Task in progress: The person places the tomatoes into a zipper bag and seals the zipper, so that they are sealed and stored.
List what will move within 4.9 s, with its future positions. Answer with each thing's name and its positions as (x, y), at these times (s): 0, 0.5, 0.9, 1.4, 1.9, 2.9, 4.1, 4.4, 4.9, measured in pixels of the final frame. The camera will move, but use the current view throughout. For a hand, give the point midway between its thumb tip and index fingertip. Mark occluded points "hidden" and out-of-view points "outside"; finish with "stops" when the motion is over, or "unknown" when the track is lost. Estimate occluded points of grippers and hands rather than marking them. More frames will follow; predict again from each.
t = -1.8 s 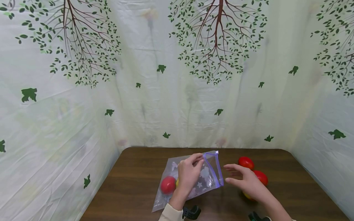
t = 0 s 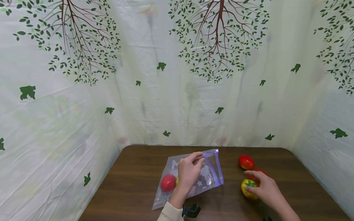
red and yellow tomato with green stem: (249, 189) (245, 188) (244, 188) (244, 188) (244, 188) (245, 185) (243, 181) (241, 178) (236, 174)
right hand: (238, 180) (234, 184) (233, 185) (233, 185) (233, 185) (234, 183) (231, 177) (230, 175) (225, 170)

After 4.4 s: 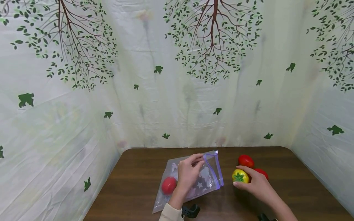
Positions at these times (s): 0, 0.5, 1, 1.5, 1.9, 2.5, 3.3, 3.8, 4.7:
red and yellow tomato with green stem: (240, 178) (235, 174) (230, 168) (222, 164) (218, 165) (214, 169) (197, 184) stops
right hand: (229, 175) (224, 171) (219, 165) (213, 161) (210, 160) (208, 158) (204, 162) (206, 161) (214, 162)

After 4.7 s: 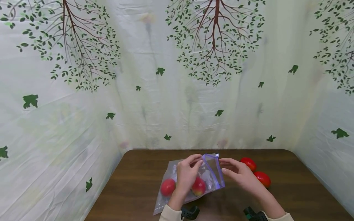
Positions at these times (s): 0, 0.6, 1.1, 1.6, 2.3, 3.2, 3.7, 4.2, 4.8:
right hand: (215, 164) (226, 163) (233, 162) (241, 161) (249, 164) (250, 172) (250, 175) stops

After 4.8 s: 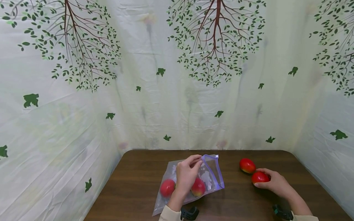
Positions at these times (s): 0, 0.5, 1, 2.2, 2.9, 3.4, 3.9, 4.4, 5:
red tomato: (261, 179) (262, 176) (262, 174) (252, 170) (243, 169) (234, 166) (226, 167) (220, 167) (213, 168)
right hand: (250, 176) (252, 174) (251, 171) (242, 168) (232, 167) (224, 163) (216, 164) (210, 164) (205, 163)

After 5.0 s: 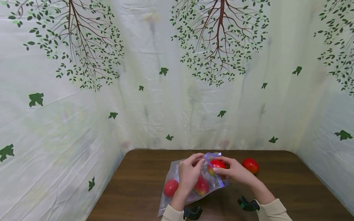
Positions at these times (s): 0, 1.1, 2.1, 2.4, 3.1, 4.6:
red tomato: (216, 168) (199, 171) hidden hidden hidden hidden
right hand: (208, 163) (198, 165) (212, 162) (221, 159) (239, 155) (242, 163)

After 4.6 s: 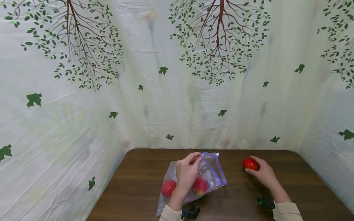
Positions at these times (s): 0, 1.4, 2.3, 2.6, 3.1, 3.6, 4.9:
red tomato: (251, 165) (255, 167) (251, 160) (249, 159) (242, 159) (236, 159) (220, 162)
right hand: (242, 163) (246, 164) (242, 158) (240, 156) (234, 155) (228, 156) (212, 159)

